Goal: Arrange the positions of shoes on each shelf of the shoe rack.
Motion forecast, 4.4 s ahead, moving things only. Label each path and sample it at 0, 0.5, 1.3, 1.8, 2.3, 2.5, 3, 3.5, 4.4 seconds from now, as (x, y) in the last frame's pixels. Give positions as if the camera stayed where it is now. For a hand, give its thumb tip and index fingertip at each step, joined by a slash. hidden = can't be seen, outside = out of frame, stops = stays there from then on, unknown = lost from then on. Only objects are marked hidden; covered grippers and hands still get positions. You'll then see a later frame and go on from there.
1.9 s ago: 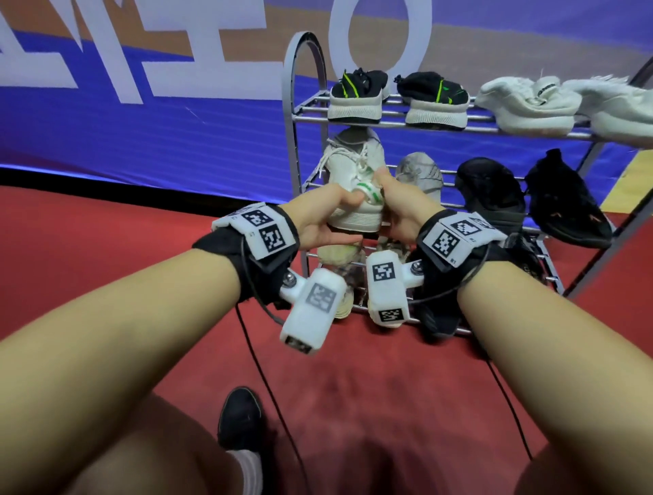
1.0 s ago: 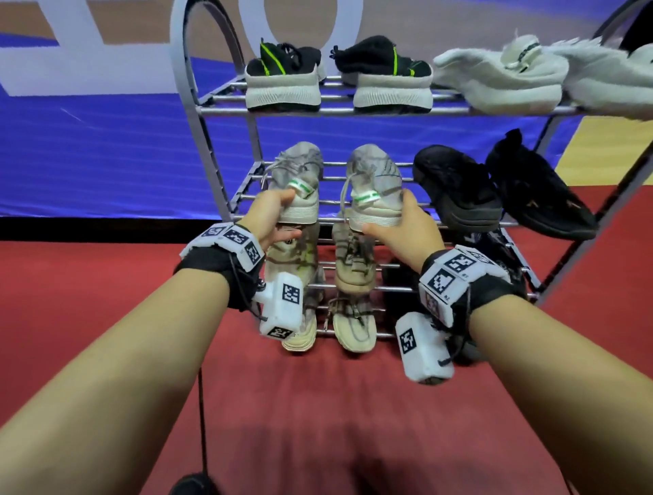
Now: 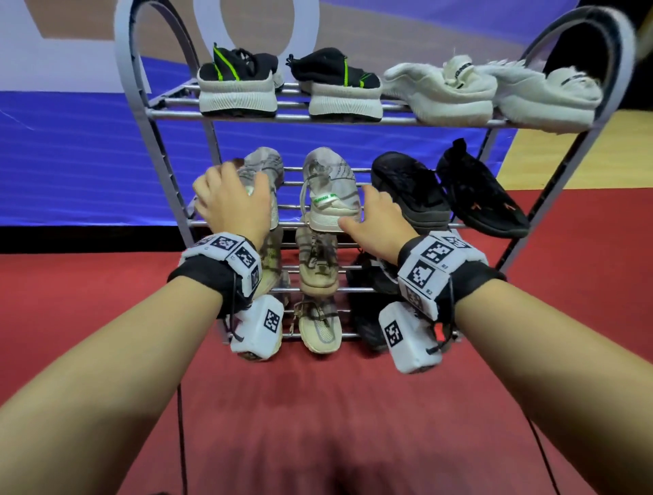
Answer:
grey sneaker with green tag: (262, 171) (258, 189) stops
black sneaker with orange marks: (480, 193) (475, 185) hidden hidden (456, 179) (443, 190) (419, 229) (438, 176) (464, 234)
left hand: (255, 173)/(239, 170) (411, 192)/(400, 187) (445, 217)/(404, 190) (452, 214)/(403, 189) (409, 153)/(391, 166) (413, 160)/(368, 140) (399, 267)/(393, 202) (460, 210)/(401, 176) (454, 225)/(449, 206)
right hand: (341, 217)/(361, 191) (490, 219)/(506, 206) unknown

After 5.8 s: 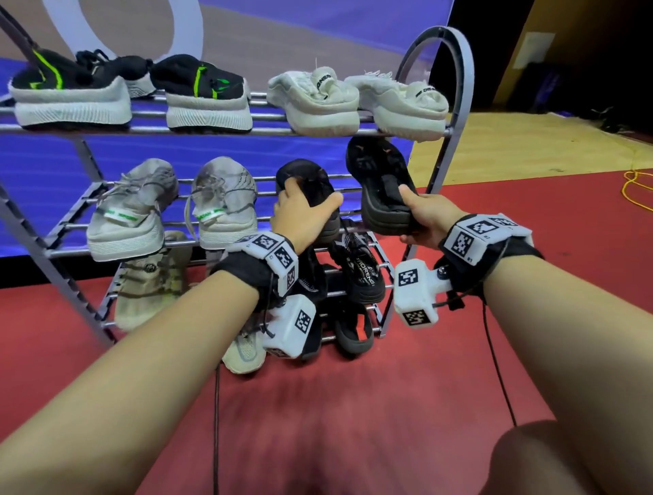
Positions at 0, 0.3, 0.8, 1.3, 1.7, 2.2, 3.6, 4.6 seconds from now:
black sneaker with orange marks: (383, 185) (380, 200) stops
black sneaker with white pattern: (311, 276) (311, 276) (311, 276) (311, 276) (311, 276) (311, 276) (264, 279) (266, 298)
left hand: (343, 195)/(302, 182) (342, 235)/(306, 194) (335, 233)/(316, 202) (335, 229)/(316, 200) (323, 218)/(303, 198) (283, 280)/(281, 305) (225, 276)/(225, 278) (227, 274)/(215, 303)
right hand: (393, 183)/(393, 207) (399, 193)/(394, 211) (380, 210)/(385, 208) (385, 203)/(397, 205) (391, 234)/(404, 241) (355, 285)/(380, 284) (280, 273)/(309, 249) (270, 327)/(288, 291)

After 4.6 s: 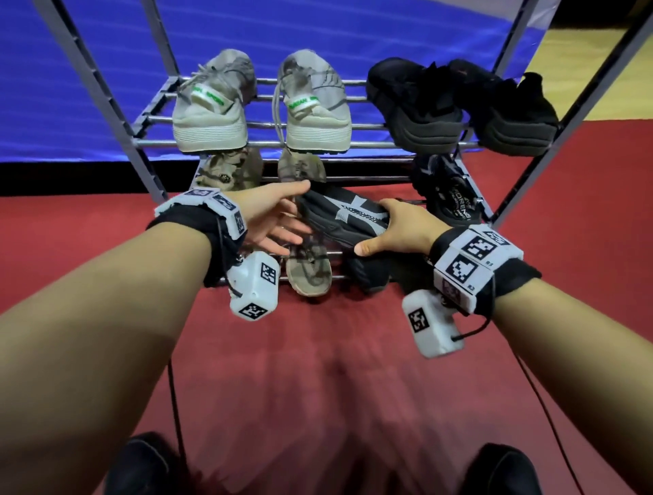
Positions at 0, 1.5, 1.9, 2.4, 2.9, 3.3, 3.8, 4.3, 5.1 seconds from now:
black sneaker with white pattern: (349, 217) (433, 226) (483, 221) (487, 219) (471, 216) (438, 222) (449, 198) (450, 195) (454, 193)
black sneaker with white lettering: (448, 190) (448, 190) (443, 177) (448, 180) (403, 197) (378, 200) (396, 186) (398, 194) (400, 196)
left hand: (310, 185)/(297, 214) (379, 195)/(373, 217) (443, 198)/(429, 228) (460, 204)/(453, 227) (388, 222)/(399, 221) (378, 226)/(381, 244) (388, 206)/(395, 208) (388, 215)/(392, 223) (391, 204)/(385, 225)
right hand: (352, 249)/(371, 215) (459, 220)/(439, 231) (522, 221)/(495, 226) (523, 203)/(493, 216) (507, 204)/(480, 224) (470, 211)/(444, 236) (468, 227)/(471, 216) (466, 214)/(462, 209) (474, 212)/(486, 210)

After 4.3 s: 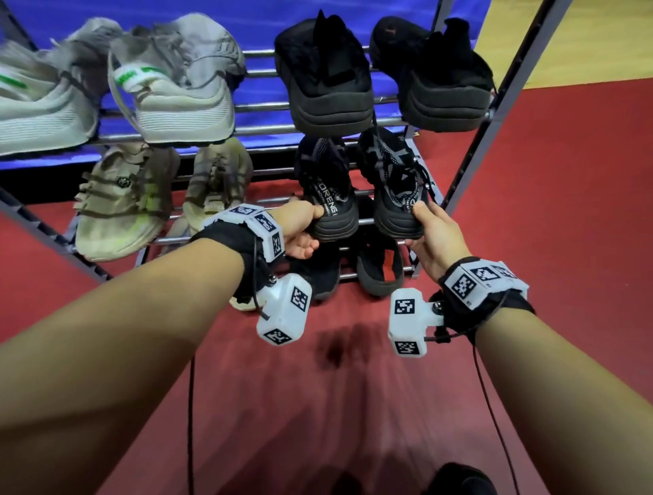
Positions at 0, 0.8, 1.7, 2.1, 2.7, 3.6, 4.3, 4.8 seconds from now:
beige sneaker with lime stripe: (124, 201) (124, 201) (126, 197) (130, 198) (97, 231) (128, 279) (157, 231) (160, 227)
left hand: (321, 211)/(327, 220) (318, 199)/(319, 223) (128, 237)/(77, 228) (121, 240)/(74, 216) (20, 299)/(16, 250) outside (80, 220)/(138, 239) (118, 265)/(142, 265)
right hand: (411, 204)/(408, 198) (415, 202)/(432, 197) (188, 216)/(239, 199) (208, 234)/(243, 188) (196, 229)/(232, 207) (177, 253)/(172, 263) (156, 239)/(161, 229) (155, 236)/(176, 235)

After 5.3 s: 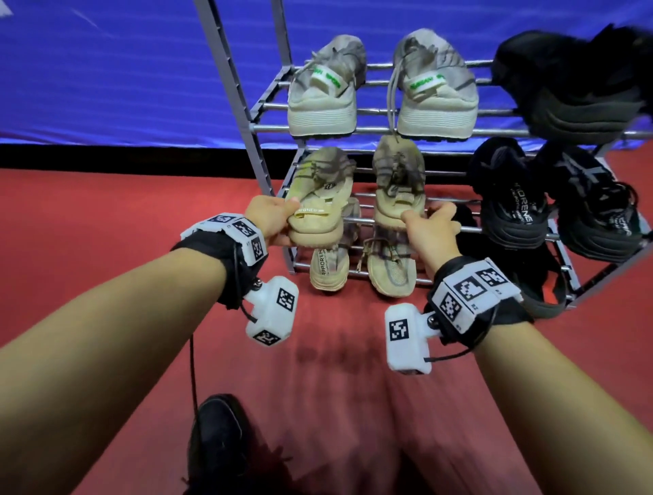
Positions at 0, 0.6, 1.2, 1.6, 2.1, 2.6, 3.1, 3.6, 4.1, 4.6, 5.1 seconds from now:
beige sneaker with lime stripe: (319, 196) (328, 187) stops
cream sneaker with pink accents: (391, 265) (391, 265) (391, 265) (391, 265) (392, 259) (398, 257) (420, 291) (407, 306) (410, 292) (395, 316) (382, 270)
left hand: (301, 200)/(304, 213) (342, 229)/(297, 210) (336, 220)/(314, 197) (324, 248)/(300, 239) (335, 276)/(312, 261) (331, 279)/(314, 263) (393, 287)/(375, 240) (372, 326)/(388, 264) (416, 323)/(386, 284) (365, 336)/(383, 319) (380, 281)/(378, 271)
right hand: (405, 214)/(426, 208) (384, 209)/(416, 200) (391, 212)/(412, 202) (414, 262)/(426, 251) (408, 280)/(420, 277) (420, 279)/(420, 266) (478, 312)/(458, 295) (467, 292)/(441, 286) (431, 281)/(414, 282) (435, 291)/(412, 301) (389, 300)/(390, 304)

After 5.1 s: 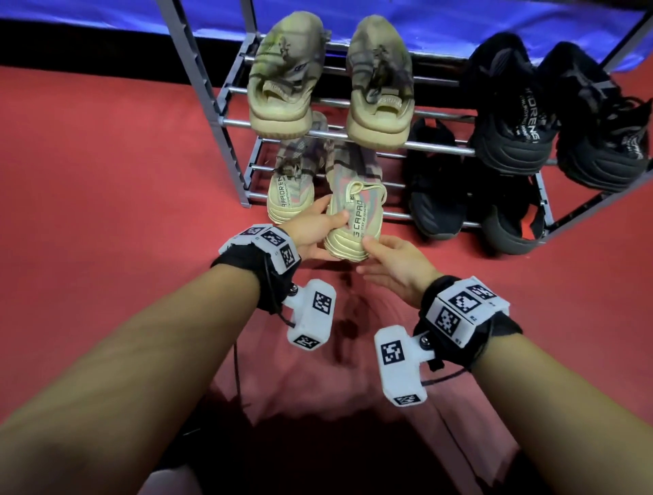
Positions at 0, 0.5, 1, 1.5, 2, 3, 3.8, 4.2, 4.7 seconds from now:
cream sneaker with pink accents: (354, 200) (368, 189) (365, 189) (367, 191) (376, 179) stops
black water shoe with red tabs: (436, 184) (436, 184) (436, 184) (436, 184) (436, 184) (442, 186) (384, 228) (361, 235) (376, 233)
left hand: (350, 214)/(348, 203) (304, 183)/(282, 174) (293, 212)/(266, 192) (298, 213)/(272, 196) (322, 234)/(317, 246) (427, 224)/(424, 221) (323, 256)/(324, 241) (284, 210)/(304, 215) (302, 171)/(313, 178)
right hand: (359, 236)/(360, 241) (371, 219)/(367, 214) (363, 217)/(368, 213) (368, 214)/(374, 210) (403, 214)/(404, 214) (518, 231)/(531, 230) (453, 206)/(470, 195) (447, 207)/(436, 204) (448, 260)/(443, 246)

